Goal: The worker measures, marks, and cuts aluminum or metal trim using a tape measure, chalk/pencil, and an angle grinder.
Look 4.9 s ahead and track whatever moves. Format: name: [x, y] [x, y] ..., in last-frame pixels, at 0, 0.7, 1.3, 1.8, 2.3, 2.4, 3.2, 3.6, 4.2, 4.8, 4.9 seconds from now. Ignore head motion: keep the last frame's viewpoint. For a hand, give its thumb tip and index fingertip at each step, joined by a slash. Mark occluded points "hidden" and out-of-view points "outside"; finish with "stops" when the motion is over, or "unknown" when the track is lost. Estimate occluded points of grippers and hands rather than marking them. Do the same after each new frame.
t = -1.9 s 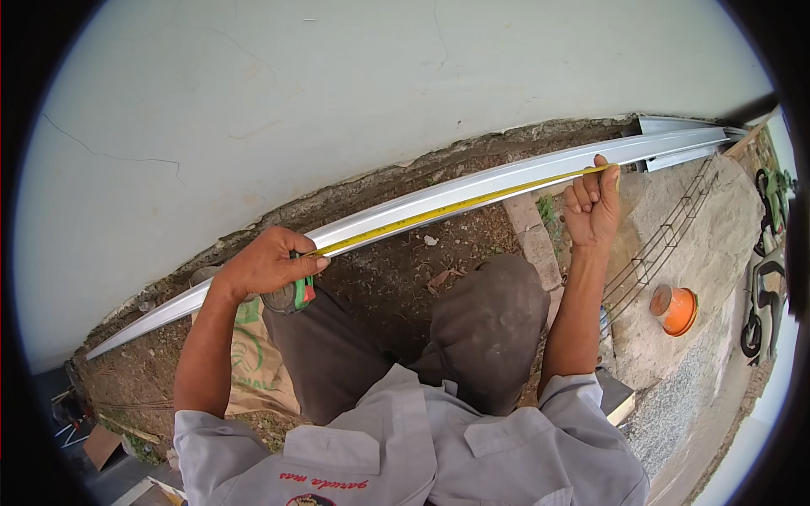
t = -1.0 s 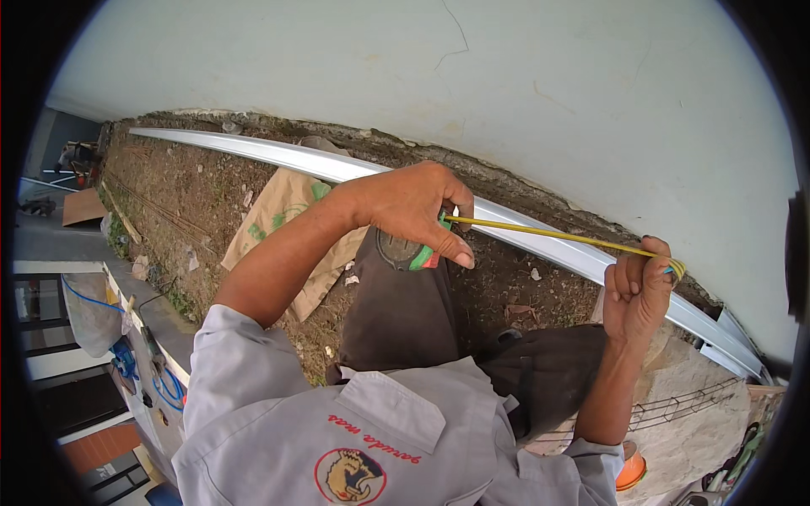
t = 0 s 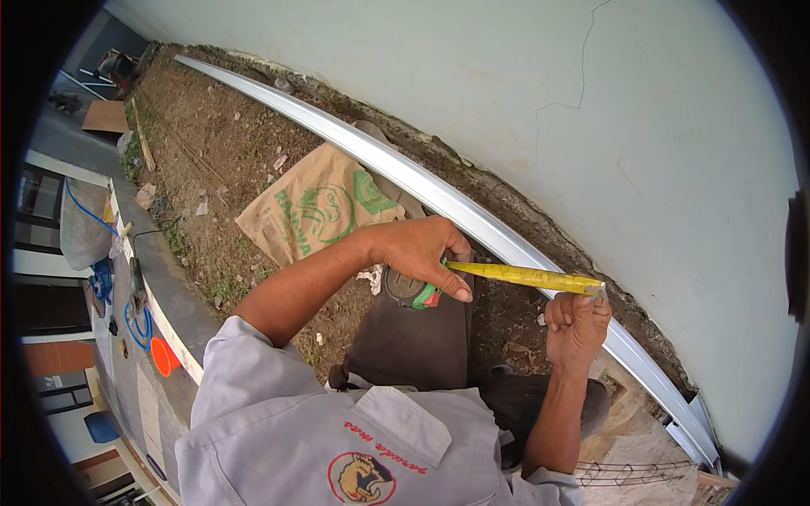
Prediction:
green and red tape measure: [414, 287] [359, 232] [369, 218] stops
light blue marking pencil: [599, 296] [614, 298] [678, 276] hidden hidden hidden hidden hidden hidden hidden hidden
left hand: [466, 301]/[453, 283] [364, 201]/[359, 219] [419, 330]/[390, 277] [349, 467]/[338, 423] unknown
right hand: [589, 286]/[568, 277] [608, 294]/[602, 286] [682, 274]/[673, 267] unknown

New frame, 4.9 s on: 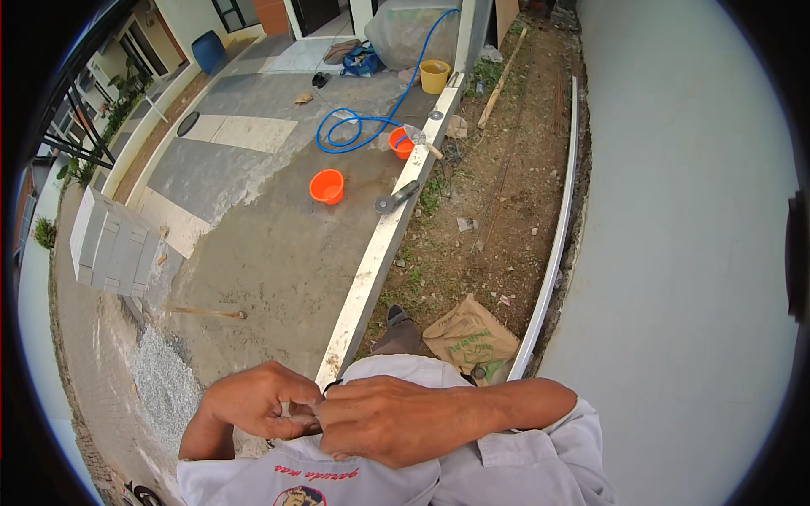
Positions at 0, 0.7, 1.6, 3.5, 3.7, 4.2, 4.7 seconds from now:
teal angle grinder: [397, 197] [397, 197] [395, 224] hidden hidden outside outside
left hand: [310, 426]/[314, 416] [278, 254]/[286, 250] [477, 426]/[474, 441] [444, 412]/[493, 406] [416, 427]/[455, 430] [402, 391]/[419, 395] [424, 403]/[440, 405]
right hand: [345, 450]/[347, 445] [376, 173]/[375, 165] [405, 218]/[397, 214] unknown

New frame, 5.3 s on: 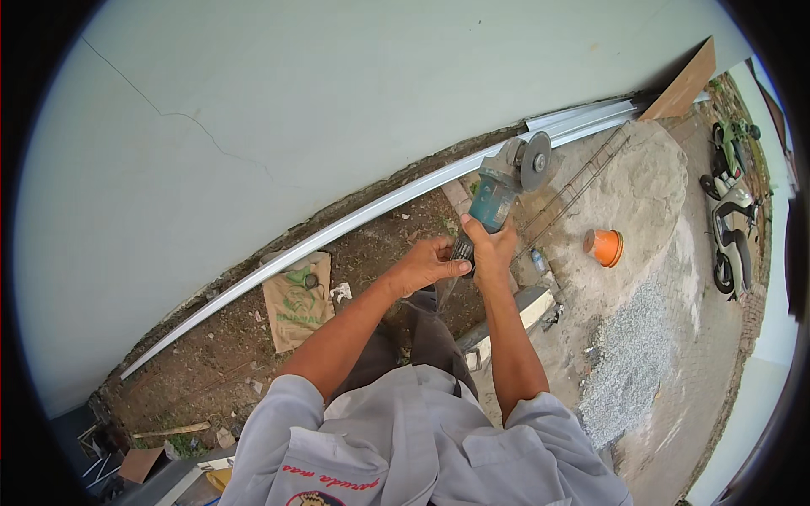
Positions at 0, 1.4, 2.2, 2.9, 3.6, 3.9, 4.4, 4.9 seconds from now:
teal angle grinder: [495, 200] [454, 211] [437, 211] [438, 208] stops
long silver metal channel: [327, 235] [356, 221] [349, 216] [353, 213] [357, 211] stops
left hand: [468, 266]/[462, 249] [381, 226]/[371, 198] [356, 216]/[358, 203] stops
right hand: [469, 215]/[484, 208] [449, 219]/[455, 211] [433, 223]/[438, 209] [435, 221]/[440, 206] stops

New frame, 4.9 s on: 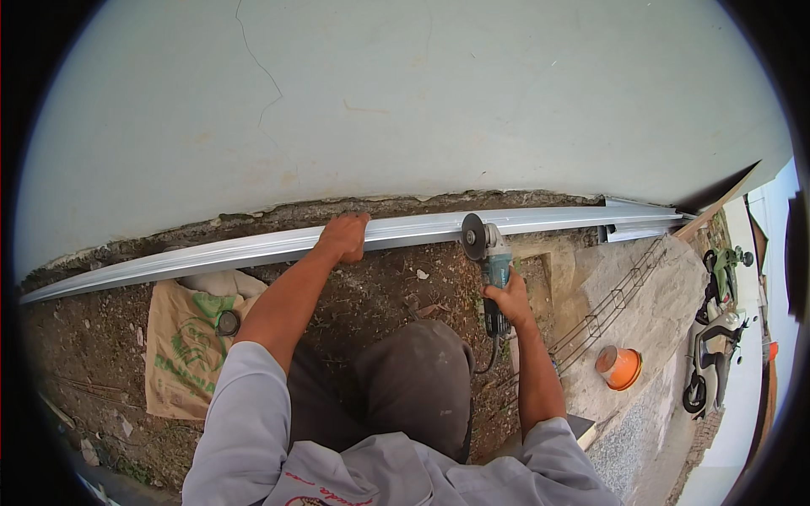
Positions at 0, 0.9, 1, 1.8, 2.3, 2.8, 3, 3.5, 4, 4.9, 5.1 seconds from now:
teal angle grinder: [497, 267] [491, 278] [492, 289] [521, 287] [498, 288] [489, 283] [489, 283] [494, 282] [496, 291] [489, 276] [488, 276]
long silver metal channel: [342, 237] [338, 238] [340, 237] [335, 248] [328, 249] [329, 249] [330, 249] [328, 245] [319, 245] [328, 247] [328, 247]
left hand: [352, 239]/[360, 222] [353, 241]/[359, 220] [351, 240]/[359, 219] [349, 275]/[347, 232] [349, 272]/[344, 232] [349, 272]/[345, 234] [350, 272]/[346, 234] [348, 270]/[344, 232] [339, 272]/[335, 229] [345, 269]/[343, 231] [346, 269]/[344, 232]
right hand: [484, 287]/[494, 270] [480, 298]/[490, 278] [481, 307]/[489, 287] [509, 305]/[516, 290] [486, 307]/[497, 284] [477, 301]/[488, 278] [478, 301]/[489, 279] [483, 301]/[492, 280] [486, 309]/[500, 287] [480, 295]/[489, 276] [478, 294]/[486, 275]

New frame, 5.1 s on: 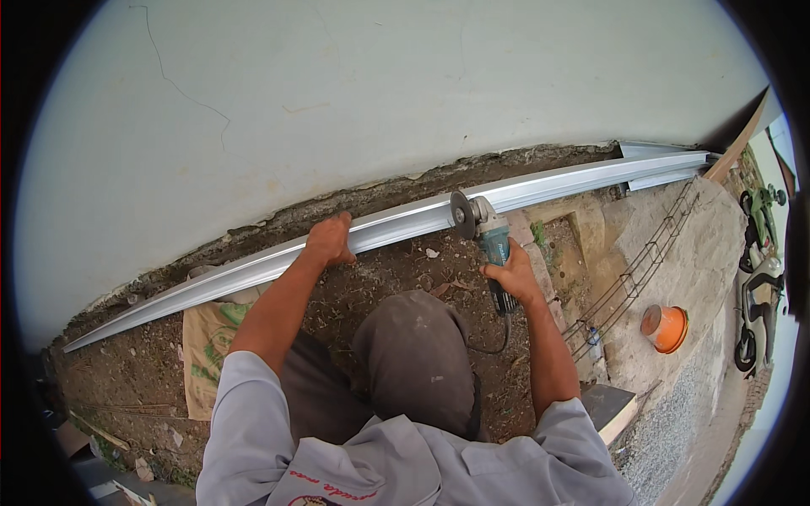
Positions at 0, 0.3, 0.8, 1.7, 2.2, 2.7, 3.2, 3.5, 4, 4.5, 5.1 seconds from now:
teal angle grinder: [494, 245] [494, 245] [495, 240] [526, 253] [538, 273] [549, 281] [558, 282] [560, 275] [556, 278] [577, 286] [572, 285]
long silver metal channel: [330, 242] [329, 242] [332, 243] [338, 268] [342, 289] [339, 302] [330, 293] [316, 247] [307, 254] [311, 285] [328, 306]
left hand: [350, 260]/[343, 225] [352, 260]/[344, 225] [352, 261]/[345, 227] [352, 272]/[350, 254] [351, 294]/[351, 268] [358, 307]/[356, 296] [346, 301]/[342, 289] [333, 266]/[325, 248] [320, 260]/[316, 249] [321, 288]/[320, 280] [351, 307]/[343, 299]
right hand: [485, 265]/[493, 244] [484, 266]/[492, 245] [484, 263]/[494, 238] [516, 274]/[524, 253] [521, 293]/[532, 273] [533, 302]/[545, 281] [542, 299]/[551, 283] [544, 292]/[554, 275] [539, 295]/[548, 278] [560, 300]/[568, 287] [557, 299]/[566, 286]

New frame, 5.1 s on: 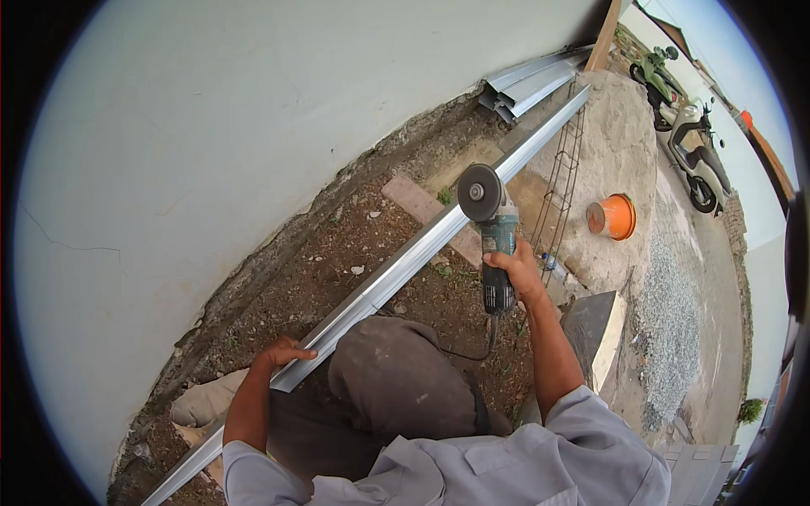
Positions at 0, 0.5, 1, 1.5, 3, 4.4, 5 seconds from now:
teal angle grinder: [497, 234] [500, 240] [500, 238] [493, 231] [413, 245] [400, 244] [414, 248]
long silver metal channel: [295, 367] [294, 370] [263, 359] [231, 301] [255, 296] [254, 297] [242, 292]
left hand: [314, 357]/[305, 353] [314, 345]/[311, 350] [285, 347]/[272, 345] [242, 303]/[235, 292] [269, 303]/[271, 274] [266, 304]/[265, 281] [253, 298]/[254, 271]
right hand: [489, 254]/[492, 237] [492, 258]/[494, 243] [492, 257]/[494, 244] [483, 251]/[485, 241] [411, 271]/[412, 241] [397, 270]/[397, 242] [410, 273]/[410, 243]

